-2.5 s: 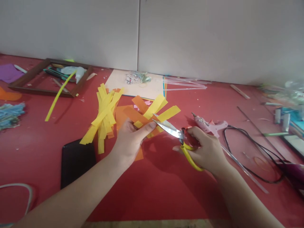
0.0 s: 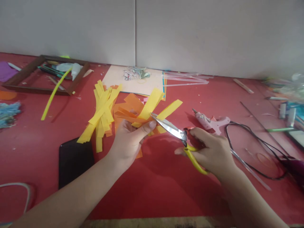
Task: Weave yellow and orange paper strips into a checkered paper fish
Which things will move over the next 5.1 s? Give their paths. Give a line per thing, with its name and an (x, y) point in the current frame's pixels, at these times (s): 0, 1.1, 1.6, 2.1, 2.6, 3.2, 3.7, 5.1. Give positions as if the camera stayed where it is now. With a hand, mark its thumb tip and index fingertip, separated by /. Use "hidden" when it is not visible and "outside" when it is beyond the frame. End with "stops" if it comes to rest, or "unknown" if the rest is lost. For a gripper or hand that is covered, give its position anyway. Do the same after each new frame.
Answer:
scissors with yellow and red handles: (184, 138) (192, 129) (176, 127) stops
yellow and orange paper weave: (141, 118) (142, 118) (148, 122) (162, 139) (162, 141) (160, 139) (163, 144) (159, 146)
left hand: (156, 120)/(152, 112) (152, 117)/(148, 115) (158, 124)/(149, 117) (172, 147)/(164, 129) (171, 143)/(164, 129) (170, 139)/(156, 122) (172, 146)/(162, 132) (170, 138)/(165, 137)
right hand: (176, 145)/(191, 142) (181, 135)/(199, 136) (184, 135)/(187, 131) (175, 143)/(173, 143) (173, 144)/(172, 148) (191, 132)/(188, 142) (179, 142)/(178, 138) (172, 146)/(170, 145)

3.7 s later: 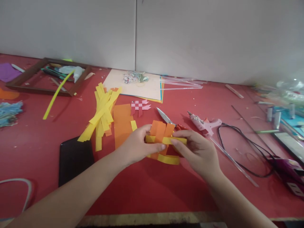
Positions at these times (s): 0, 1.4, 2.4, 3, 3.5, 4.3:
yellow and orange paper weave: (160, 142) (156, 144) (161, 137) stops
left hand: (168, 144)/(159, 132) (166, 137)/(161, 136) (158, 123)/(162, 127) (164, 132)/(162, 130) (168, 136)/(163, 126) (167, 137)/(165, 127)
right hand: (174, 140)/(173, 137) (168, 145)/(166, 144) (169, 139)/(173, 143) (169, 139)/(170, 140) (170, 138)/(178, 134) (170, 139)/(179, 132)

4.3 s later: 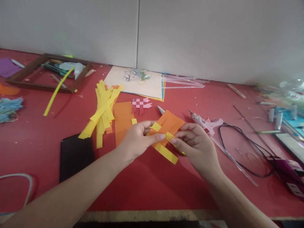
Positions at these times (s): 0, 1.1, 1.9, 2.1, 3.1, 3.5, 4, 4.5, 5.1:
scissors with yellow and red handles: (174, 125) (174, 125) (174, 125) (174, 125) (174, 125) (174, 125) (174, 125) (178, 124) (165, 93)
yellow and orange paper weave: (163, 134) (167, 153) (162, 132) (162, 132) (164, 134) (165, 132) (160, 126) (158, 127) (158, 137)
left hand: (169, 135)/(166, 126) (170, 155)/(167, 147) (167, 134)/(166, 129) (167, 134)/(166, 129) (161, 124)/(160, 125) (165, 133)/(161, 118) (157, 125)/(153, 115) (153, 126)/(151, 120) (160, 130)/(151, 132)
right hand: (172, 137)/(181, 131) (172, 141)/(172, 132) (172, 138)/(174, 134) (172, 139)/(174, 133) (172, 137)/(174, 138) (173, 136)/(174, 136) (181, 137)/(182, 131) (182, 137)/(189, 134) (174, 99)/(171, 93)

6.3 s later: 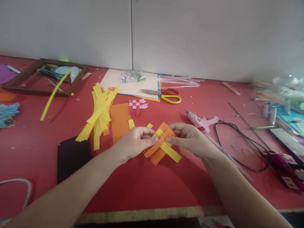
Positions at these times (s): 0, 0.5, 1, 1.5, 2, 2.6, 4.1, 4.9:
left hand: (165, 140)/(161, 139) (165, 141)/(161, 142) (162, 149)/(156, 136) (163, 146)/(156, 134) (161, 149)/(155, 133) (161, 148)/(156, 133) (161, 136)/(157, 136) (161, 134)/(156, 135)
right hand: (166, 140)/(162, 134) (164, 135)/(168, 138) (166, 131)/(180, 141) (167, 132)/(170, 139) (168, 131)/(171, 138) (167, 131)/(167, 135) (162, 146)/(160, 135) (163, 142)/(160, 131)

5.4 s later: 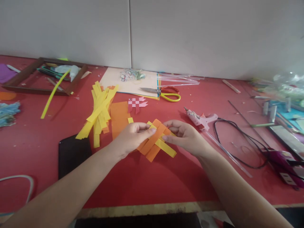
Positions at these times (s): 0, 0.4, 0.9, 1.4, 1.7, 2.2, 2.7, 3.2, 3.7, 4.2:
yellow and orange paper weave: (155, 139) (156, 138) (156, 139) (158, 140) (158, 139) (165, 141) (165, 140) (157, 137) (154, 132) (153, 131)
pink checkered paper fish: (136, 103) (136, 103) (136, 103) (136, 103) (136, 103) (136, 103) (142, 93) (151, 93) stops
left hand: (158, 129)/(156, 132) (160, 132)/(158, 133) (161, 137)/(157, 130) (162, 140)/(157, 132) (160, 140)/(157, 134) (162, 139)/(163, 133) (162, 140)/(161, 134) (157, 135)/(156, 132) (152, 128)/(152, 124) (151, 128)/(152, 124)
right hand: (162, 138)/(160, 129) (163, 136)/(160, 128) (163, 136)/(161, 128) (165, 128)/(167, 137) (166, 128)/(168, 134) (145, 107)/(134, 103) (145, 97)/(139, 97) (155, 97)/(159, 102) (155, 96)/(160, 100) (155, 97)/(160, 98)

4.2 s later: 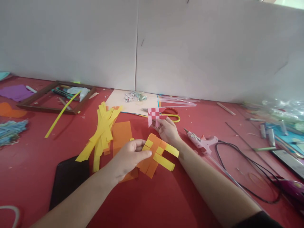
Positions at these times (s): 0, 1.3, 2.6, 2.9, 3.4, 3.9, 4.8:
yellow and orange paper weave: (155, 154) (155, 153) (158, 165) (157, 168) (154, 162) (155, 164) (157, 164)
pink checkered paper fish: (153, 115) (145, 119) (148, 124) stops
left hand: (154, 151)/(154, 146) (153, 150)/(155, 146) (161, 164)/(161, 161) (159, 159)/(157, 161) (159, 152)/(157, 154) (160, 154)/(157, 156) (160, 156)/(159, 158)
right hand: (157, 119)/(161, 120) (154, 126)/(145, 120) (163, 156)/(165, 148) (162, 158)/(164, 151) (149, 174)/(156, 153) (164, 156)/(162, 153) (164, 156)/(166, 151)

